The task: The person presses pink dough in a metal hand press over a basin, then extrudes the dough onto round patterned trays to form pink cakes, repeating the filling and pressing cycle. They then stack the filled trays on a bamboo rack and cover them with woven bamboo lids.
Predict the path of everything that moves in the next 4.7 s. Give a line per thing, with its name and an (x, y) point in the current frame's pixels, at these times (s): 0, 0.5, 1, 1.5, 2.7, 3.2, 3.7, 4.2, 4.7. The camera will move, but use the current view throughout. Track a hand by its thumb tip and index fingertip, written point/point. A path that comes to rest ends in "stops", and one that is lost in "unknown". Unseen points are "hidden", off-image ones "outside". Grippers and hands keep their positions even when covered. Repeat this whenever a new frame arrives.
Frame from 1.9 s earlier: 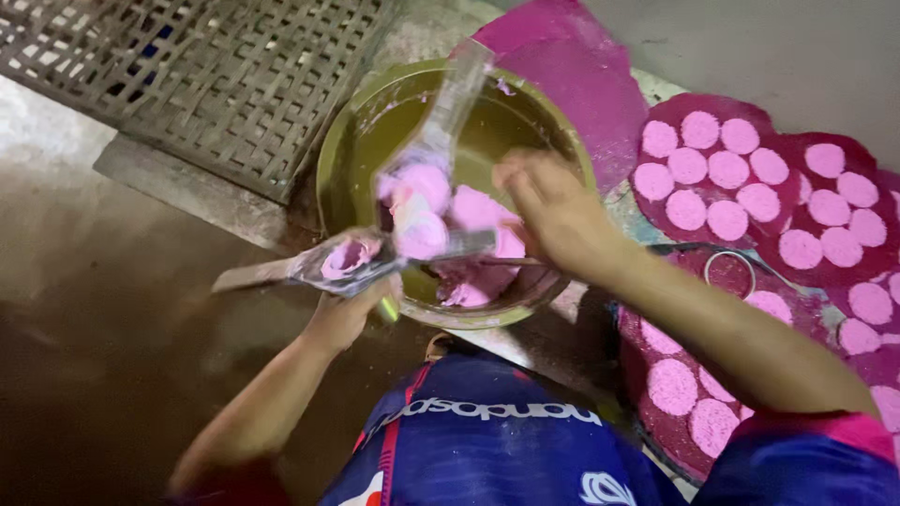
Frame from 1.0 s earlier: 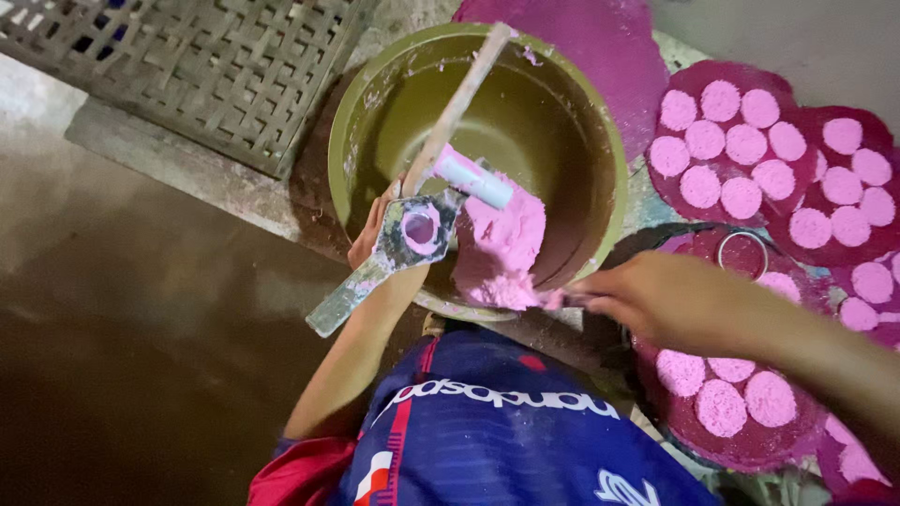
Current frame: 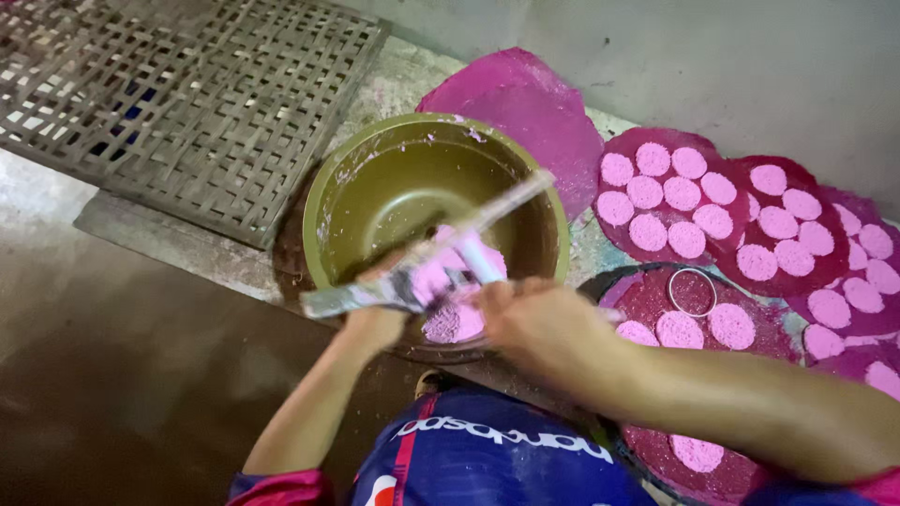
metal dough press body with brass nozzle: (411, 288) (379, 223) (327, 193) (468, 315) (822, 496) (751, 421) (687, 422) (655, 374) (670, 362)
wooden press plunger: (457, 236) (391, 153) (341, 129) (625, 304) outside (818, 466) (753, 421) (703, 359) (714, 353)
narrow metal spatula: (485, 292) (440, 285) (443, 287) hidden (458, 339) stops
dark-rimmed tray with red mesh and pink cakes: (689, 377) (689, 377) (689, 377) (689, 377) (639, 382) (654, 371) (663, 365) stops
left hand: (412, 276)/(427, 249) (394, 234)/(368, 193) (355, 205)/(350, 198) (482, 362)/(508, 334) (649, 290)/(650, 291) (588, 412)/(568, 359) (614, 283)/(686, 295) (587, 253)/(609, 269) (608, 260)/(619, 272)
right hand: (514, 317)/(505, 300) (480, 311)/(465, 288) (476, 317)/(467, 292) (628, 304)/(632, 226) outside outside/(708, 475) (741, 450)/(678, 479) (701, 389)/(694, 436) (716, 386)/(706, 398)

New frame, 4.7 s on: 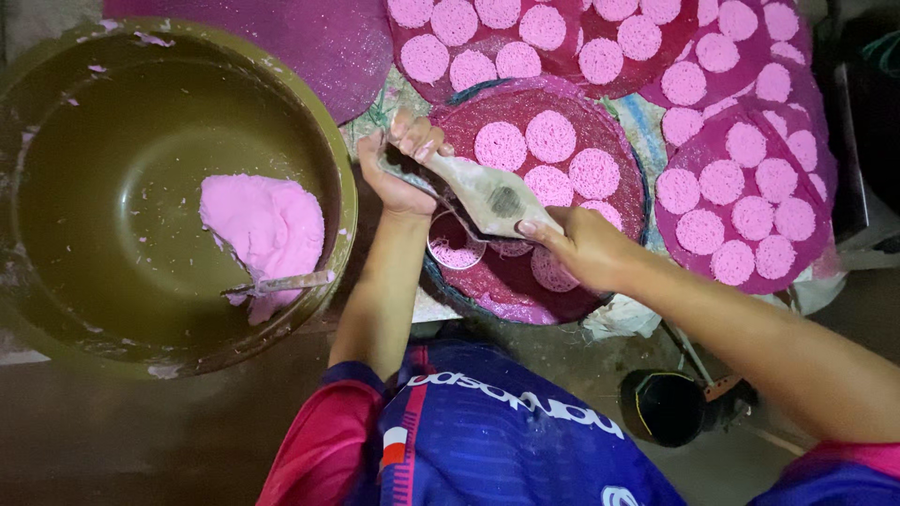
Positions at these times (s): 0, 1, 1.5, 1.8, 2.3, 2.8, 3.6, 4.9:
metal dough press body with brass nozzle: (470, 225) (471, 224) (419, 41) (347, 22) (274, 64) (274, 64) (274, 64) hidden
wooden press plunger: (498, 200) (493, 195) (481, 42) (305, 8) (239, 59) (239, 59) (239, 59) hidden
white ring mold: (456, 240) (456, 240) (456, 240) (456, 240) (456, 240) (441, 251) (315, 68) hidden
left hand: (374, 130)/(395, 140) (359, 121)/(392, 135) (245, 231)/(241, 231) (157, 343)/(170, 341) (174, 400)/(193, 366) (183, 368)/(201, 344) (183, 341)/(190, 323) (746, 356)/(762, 329)
right hand: (527, 227)/(537, 235) (519, 216)/(530, 234) (515, 110)/(488, 107) (337, 67)/(369, 30) (428, 190)/(443, 164) (417, 276)/(460, 224) (287, 68)/(325, 3) outside

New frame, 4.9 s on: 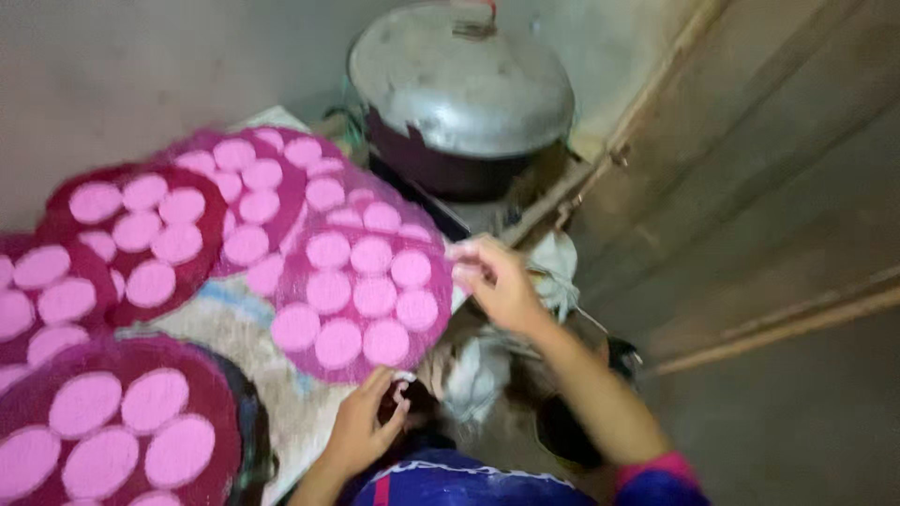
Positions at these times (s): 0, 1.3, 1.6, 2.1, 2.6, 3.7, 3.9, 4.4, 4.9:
large metal pot lid: (461, 77) outside outside outside outside outside outside outside hidden
dark red mesh sheet with pink cakes: hidden (468, 54) (468, 54) (468, 54) (468, 54) (468, 54) (468, 54) (485, 22) outside
round woven bamboo tray: hidden (474, 130) (474, 130) (474, 130) hidden hidden hidden hidden (537, 4)
left hand: (404, 405)/(396, 373) (502, 249)/(489, 238) (523, 223)/(504, 209) (518, 236)/(497, 227) (415, 168)/(399, 164) outside outside outside outside
right hand: (463, 276)/(455, 257) outside outside (551, 12)/(555, 24) (586, 31)/(587, 41) outside outside outside outside

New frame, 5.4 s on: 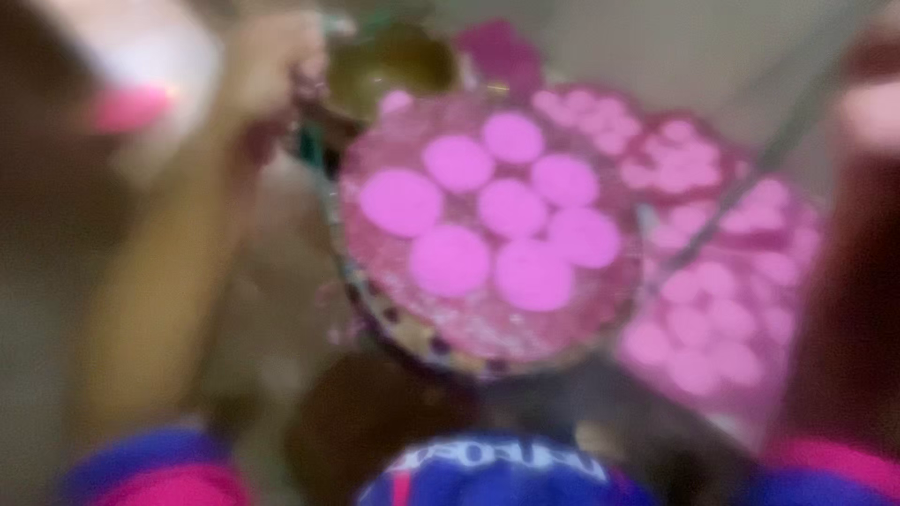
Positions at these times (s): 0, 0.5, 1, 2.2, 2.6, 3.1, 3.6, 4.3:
dark red mesh sheet with pink cakes: (492, 225) (263, 192) (197, 121) outside (250, 21) (249, 21) outside outside
round woven bamboo tray: (457, 344) (262, 237) (191, 148) (248, 63) (307, 55) stops
left hand: (309, 39)/(303, 64) (86, 114)/(106, 113) (45, 81)/(64, 94) outside outside (244, 8)/(246, 4) outside outside
right hand: (857, 32)/(885, 6) outside outside outside (281, 8)/(289, 7) (273, 9)/(281, 3) outside (272, 10)/(283, 8)

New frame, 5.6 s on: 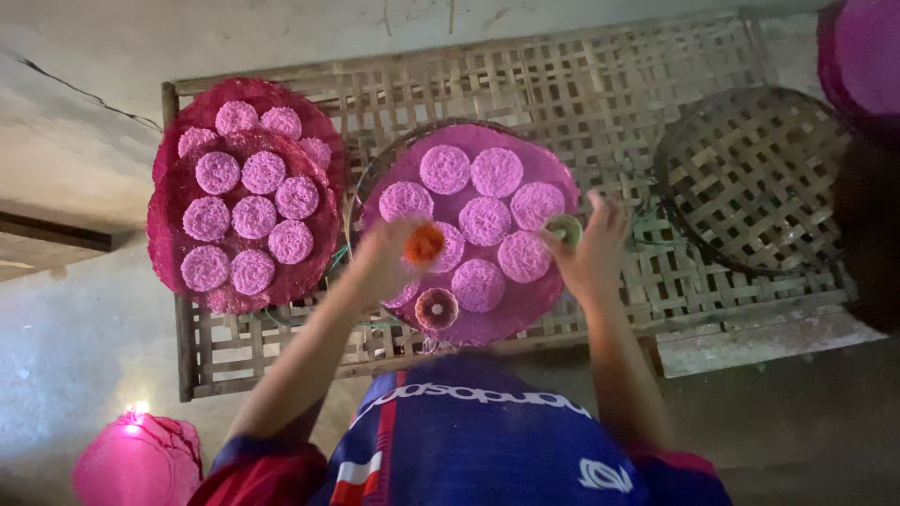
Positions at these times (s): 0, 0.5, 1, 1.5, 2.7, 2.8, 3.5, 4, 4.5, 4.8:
magenta mesh sheet with pink cakes: (471, 229) (471, 229) (471, 229) (464, 224) (232, 280) stops
round woven bamboo tray: hidden hidden hidden hidden (472, 223) (464, 227) (721, 159) (737, 162) stops
small green plastic cup: (561, 232) (463, 303) (706, 292) (705, 278) stops
small blue plastic cup: hidden hidden hidden hidden hidden hidden (471, 131) (472, 121) (503, 255) (593, 261)
small yellow-orange plastic cup: hidden hidden hidden hidden hidden hidden (488, 302) (488, 302) (487, 306) (474, 319)
left hand: (436, 267)/(425, 225) (446, 346)/(439, 265) (358, 251)/(338, 218) (370, 209)/(342, 202) (309, 255)/(301, 232) (354, 260)/(355, 244) (448, 117)/(441, 82) (375, 211)/(345, 183) (489, 338)/(474, 273) (483, 344)/(467, 286)
right hand: (544, 231)/(594, 193) (457, 329)/(465, 273) (678, 282)/(743, 267) (554, 163)/(567, 160) (571, 176)/(590, 165) (567, 194)/(582, 190) (867, 187)/(867, 177) (465, 130)/(486, 81) (497, 274)/(481, 229) (492, 346)/(487, 283)

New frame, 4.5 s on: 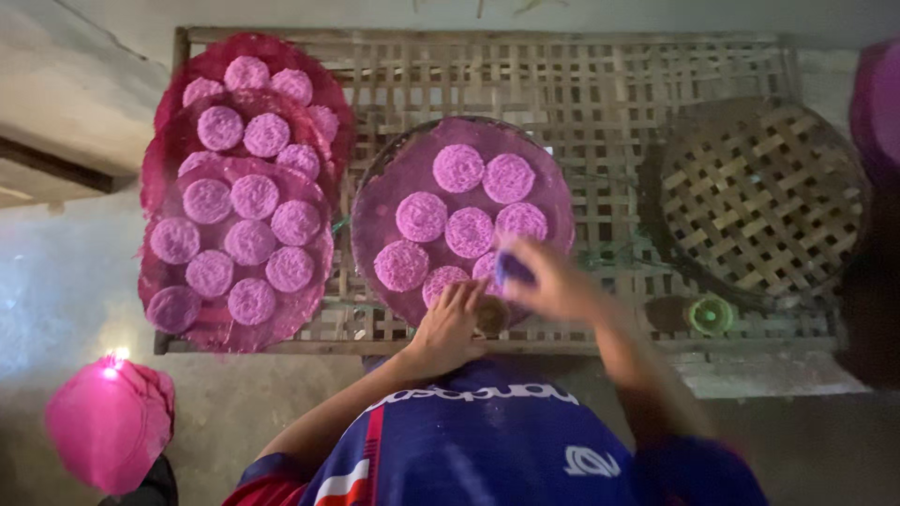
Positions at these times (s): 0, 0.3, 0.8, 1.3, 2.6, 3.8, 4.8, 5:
purple mesh sheet with pink cakes: (464, 225) (464, 225) (464, 225) (472, 226) (321, 109) stops
round woven bamboo tray: hidden hidden hidden hidden (474, 235) (781, 200) (834, 196) (834, 196)
small blue plastic cup: (512, 268) (602, 286) (728, 311) (696, 375) (696, 375) hidden hidden hidden
small yellow-orange plastic cup: (488, 315) (472, 327) (593, 329) (711, 332) stops
small green plastic cup: hidden hidden hidden hidden hidden (537, 187) (579, 175) (601, 182)
small dark red plastic cup: hidden hidden hidden hidden hidden (370, 177) (419, 188) (411, 187)
left hand: (485, 346)/(479, 279) (479, 353)/(470, 293) (386, 248)/(369, 211) (391, 198)/(373, 175) (335, 194)/(343, 179) (344, 219)/(350, 219) (438, 211)/(410, 166) (427, 200)/(396, 163)
right hand: (503, 286)/(493, 238) (487, 356)/(491, 292) (677, 304)/(770, 278) (562, 189)/(575, 180) (568, 210)/(597, 203) (652, 208)/(674, 178) (566, 173)/(594, 127) (577, 190)/(589, 157)

